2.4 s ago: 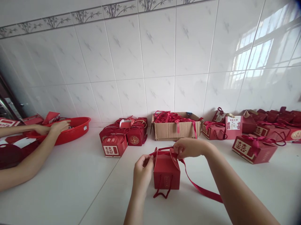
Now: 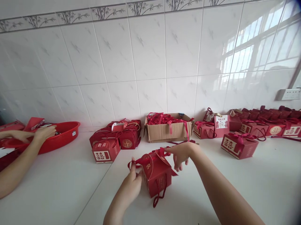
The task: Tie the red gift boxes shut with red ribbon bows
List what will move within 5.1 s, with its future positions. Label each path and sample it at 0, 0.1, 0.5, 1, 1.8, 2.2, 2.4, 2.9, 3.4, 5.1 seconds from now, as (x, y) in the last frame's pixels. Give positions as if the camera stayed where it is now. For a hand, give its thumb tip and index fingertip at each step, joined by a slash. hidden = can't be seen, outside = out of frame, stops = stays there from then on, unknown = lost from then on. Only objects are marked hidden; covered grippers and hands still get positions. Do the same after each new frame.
red gift box with cord handle: (157, 173) (157, 173) (156, 174) (158, 172) (152, 189) (153, 189) (152, 185) (157, 184) (157, 184) (161, 186)
red satin ribbon: (153, 157) (152, 157) (159, 150) (164, 145) (164, 150) (164, 148) (165, 146) (169, 156) (153, 132) (160, 169)
right hand: (178, 172)/(162, 151) (173, 164)/(162, 142) (161, 129)/(163, 133) (170, 118)/(168, 124) (174, 119)/(170, 122) (174, 118)/(170, 119) (178, 115)/(175, 112) (167, 123)/(165, 126) (154, 134)/(156, 142) (205, 166)/(204, 165)

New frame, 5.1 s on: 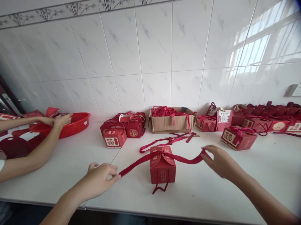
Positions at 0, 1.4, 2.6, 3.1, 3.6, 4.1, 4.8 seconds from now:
red gift box with cord handle: (163, 165) (161, 164) (172, 171) (172, 169) (172, 169) (169, 171) (165, 169)
red satin ribbon: (162, 153) (161, 156) (170, 155) (170, 155) (172, 156) (168, 154) (165, 156)
right hand: (202, 152)/(202, 151) (173, 151)/(183, 152) (173, 149)/(174, 156) (170, 158)/(172, 162) (174, 162)/(178, 164) (171, 159)/(173, 162) (172, 153)/(172, 157)

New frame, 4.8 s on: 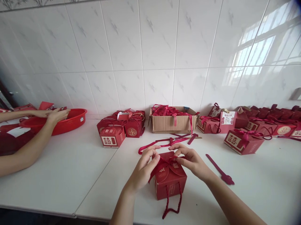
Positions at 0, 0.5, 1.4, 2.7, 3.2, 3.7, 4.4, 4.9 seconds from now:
red gift box with cord handle: (169, 178) (169, 178) (169, 177) (166, 174) (166, 173) (209, 129) (220, 133) (220, 133)
red satin ribbon: (167, 160) (167, 160) (168, 161) (165, 159) (164, 159) (210, 123) (222, 127) (222, 127)
red gift box with cord handle: (112, 136) (112, 136) (112, 136) (112, 136) (112, 136) (112, 136) (112, 136) (119, 134)
left hand: (158, 155)/(157, 163) (162, 154)/(158, 161) (163, 157)/(155, 165) (156, 150)/(156, 157) (148, 145)/(155, 153) (142, 145)/(141, 144) (143, 151)/(134, 141) unknown
right hand: (175, 157)/(175, 162) (176, 157)/(179, 165) (175, 158)/(182, 166) (180, 147)/(181, 158) (182, 184)/(166, 153) (200, 135)/(221, 130) (187, 152)/(188, 146) (187, 152)/(188, 147)

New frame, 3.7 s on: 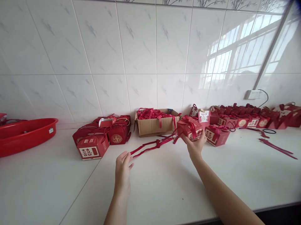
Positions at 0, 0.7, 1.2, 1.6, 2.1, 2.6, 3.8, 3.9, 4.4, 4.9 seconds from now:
red gift box with cord handle: (190, 129) (199, 131) stops
red satin ribbon: (191, 122) (200, 125) stops
red gift box with cord handle: (93, 146) (93, 146) (103, 143) (109, 141) (150, 163) (151, 165) (156, 165) (156, 165) stops
red satin ribbon: (150, 146) (150, 146) (150, 146) (150, 146) (159, 142) (157, 143) (173, 144) (173, 144) (173, 147) (176, 148)
left hand: (128, 152)/(127, 151) (130, 158)/(120, 149) unknown
right hand: (183, 135)/(200, 128) (174, 152)/(174, 146) (173, 152)/(174, 147) (169, 154)/(168, 147) (166, 149)/(163, 148) (163, 140)/(164, 141) (166, 140)/(176, 142) (165, 139)/(173, 142) (166, 142)/(172, 141) (166, 140)/(172, 143)

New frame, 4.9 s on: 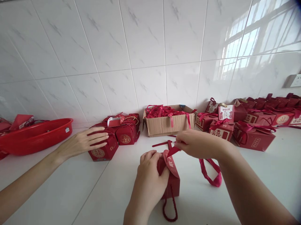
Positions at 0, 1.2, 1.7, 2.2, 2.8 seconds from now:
left hand: (168, 164)/(168, 156) (169, 161)/(169, 155) (169, 160)/(169, 156) (165, 160)/(168, 158) (164, 158)/(167, 160)
right hand: (181, 144)/(189, 148) (182, 145)/(190, 151) (181, 146)/(189, 150) (179, 149)/(190, 154) (177, 150)/(189, 154)

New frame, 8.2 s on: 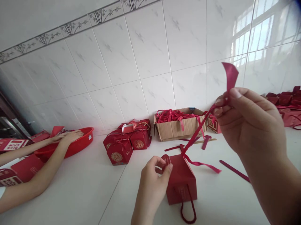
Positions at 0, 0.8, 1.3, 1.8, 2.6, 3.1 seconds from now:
red gift box with cord handle: (180, 179) (182, 175) (182, 176) (183, 176) (183, 173) (185, 174)
red satin ribbon: (195, 136) (182, 162) (181, 166) (183, 170) (156, 153) (186, 160)
left hand: (170, 163)/(166, 168) (158, 157)/(157, 155) (158, 157)/(158, 154) (160, 158)/(159, 155) (129, 154)/(105, 151) (177, 162)/(171, 154)
right hand: (228, 93)/(227, 99) (172, 153)/(180, 158) (172, 156)/(182, 155) (171, 156)/(181, 154) (181, 146)/(184, 150) (193, 167)/(188, 158)

